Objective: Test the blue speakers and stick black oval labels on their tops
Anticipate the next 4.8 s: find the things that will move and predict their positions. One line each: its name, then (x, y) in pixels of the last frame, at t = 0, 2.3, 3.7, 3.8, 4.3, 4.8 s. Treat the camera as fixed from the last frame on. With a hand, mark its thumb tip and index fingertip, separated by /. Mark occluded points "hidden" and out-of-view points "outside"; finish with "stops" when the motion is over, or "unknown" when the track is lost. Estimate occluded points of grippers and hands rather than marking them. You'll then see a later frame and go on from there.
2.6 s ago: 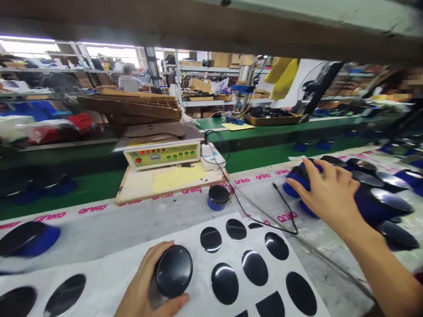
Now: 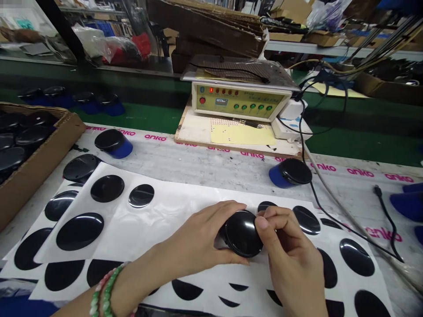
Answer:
blue speaker with black top: (241, 233) (119, 108) stops
blue speaker with black top: (113, 143) (106, 135) (248, 246) (246, 243) (251, 245) (250, 244)
black oval label: (267, 208) (267, 208) (334, 282) (270, 256) (255, 243) (253, 242)
left hand: (251, 267)/(250, 210) (111, 137)/(100, 120) (251, 262)/(238, 210) (255, 266)/(240, 211) (254, 261)/(242, 209) (252, 259)/(243, 211)
right hand: (259, 218)/(261, 232) (283, 273)/(275, 249) (352, 267)/(342, 280) (293, 242)/(292, 259) (274, 233)/(276, 250) (269, 232)/(274, 248)

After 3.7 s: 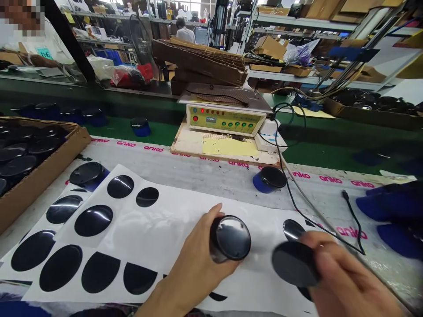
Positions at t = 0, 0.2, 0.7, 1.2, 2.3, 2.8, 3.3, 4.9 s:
blue speaker with black top: (230, 239) (229, 238) (233, 239) (232, 238) hidden (157, 128) stops
blue speaker with black top: (89, 175) (89, 175) (89, 175) (89, 175) (89, 175) (95, 170) (221, 218) (266, 248)
black oval label: (295, 263) (247, 247) (235, 237) (234, 235) hidden hidden hidden hidden
black oval label: (310, 276) (310, 276) (310, 276) (310, 276) hidden hidden (308, 271) (329, 291)
left hand: (234, 256)/(222, 208) (238, 261)/(224, 210) (237, 256)/(225, 208) (235, 255)/(226, 209) (178, 133)/(174, 124) (108, 170)/(104, 163) (221, 225)/(232, 199) (274, 280)/(257, 213)
right hand: (305, 247)/(303, 262) (263, 231)/(265, 248) (251, 227)/(254, 243) (247, 225)/(251, 240) unknown

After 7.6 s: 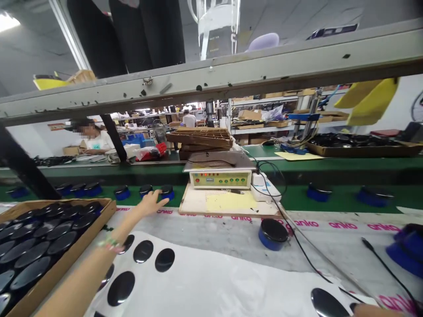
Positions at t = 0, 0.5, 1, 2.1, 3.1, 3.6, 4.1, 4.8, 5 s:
blue speaker with black top: (274, 234) (274, 234) (274, 234) (256, 232) (254, 233) (204, 218) (201, 215) stops
blue speaker with black top: (319, 193) (319, 193) (319, 193) (319, 193) (319, 193) (295, 190) (261, 229) (250, 221) (256, 226)
black test cable: (397, 282) (397, 282) (397, 282) (302, 257) (301, 302) (332, 254) (281, 216) (280, 235) (291, 230)

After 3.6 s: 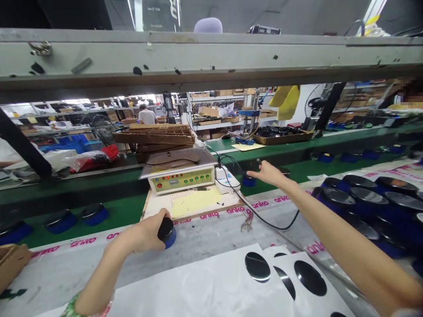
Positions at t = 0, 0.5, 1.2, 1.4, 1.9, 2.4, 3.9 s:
blue speaker with black top: (249, 179) (223, 241) (209, 238) (217, 241) (227, 237) (206, 229) hidden
blue speaker with black top: (283, 172) (283, 172) (283, 172) (283, 172) (283, 172) (283, 172) (197, 230)
black test cable: (278, 226) (241, 213) (241, 235) (250, 224) (254, 258) (253, 228) (228, 220)
left hand: (163, 238)/(173, 218) (209, 212)/(234, 214) (227, 233)/(212, 211) (239, 252)/(213, 206) (227, 260)/(246, 257) (204, 237)/(207, 209) (197, 223)/(203, 206)
right hand: (252, 168)/(256, 165) (230, 217)/(245, 222) (247, 246)/(243, 244) (242, 241)/(231, 240) (241, 249)/(230, 243) (252, 231)/(252, 239) (236, 227)/(223, 225)

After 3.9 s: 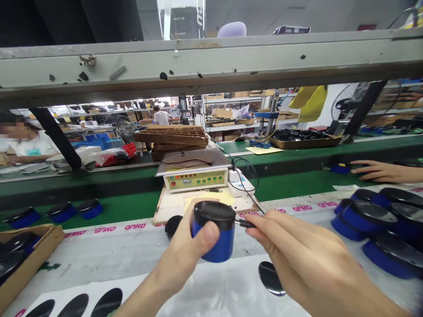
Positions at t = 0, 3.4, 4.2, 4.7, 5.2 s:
blue speaker with black top: hidden (386, 254) (265, 242) (209, 232) (197, 228)
black test cable: (247, 225) hidden (346, 227) (246, 235) (232, 228)

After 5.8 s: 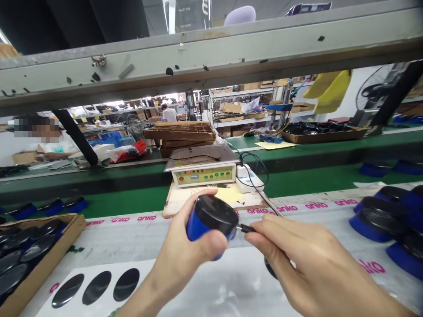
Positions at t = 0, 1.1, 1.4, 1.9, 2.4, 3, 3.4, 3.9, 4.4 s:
blue speaker with black top: (211, 225) (211, 213) (218, 219) (246, 221) (245, 222) (245, 222) hidden hidden hidden
blue speaker with black top: hidden hidden (383, 229) outside (388, 252) (200, 209) (214, 218) (211, 213) (206, 215)
black test cable: (247, 229) (240, 229) (246, 227) outside outside (253, 223) (245, 221) (260, 235) (253, 234)
left hand: (220, 223)/(215, 193) (197, 226)/(224, 229) (210, 219)/(214, 188) (255, 232)/(260, 213) (276, 263)/(286, 253) (186, 186)/(212, 194) (203, 199)/(226, 201) (228, 231)/(218, 192) (215, 227)/(238, 229)
right hand: (254, 235)/(266, 260) (227, 227)/(226, 234) (263, 233)/(259, 238) outside (370, 252)/(386, 236) (257, 228)/(253, 240) (250, 226)/(245, 234) (240, 219)/(234, 230) (236, 219)/(229, 225)

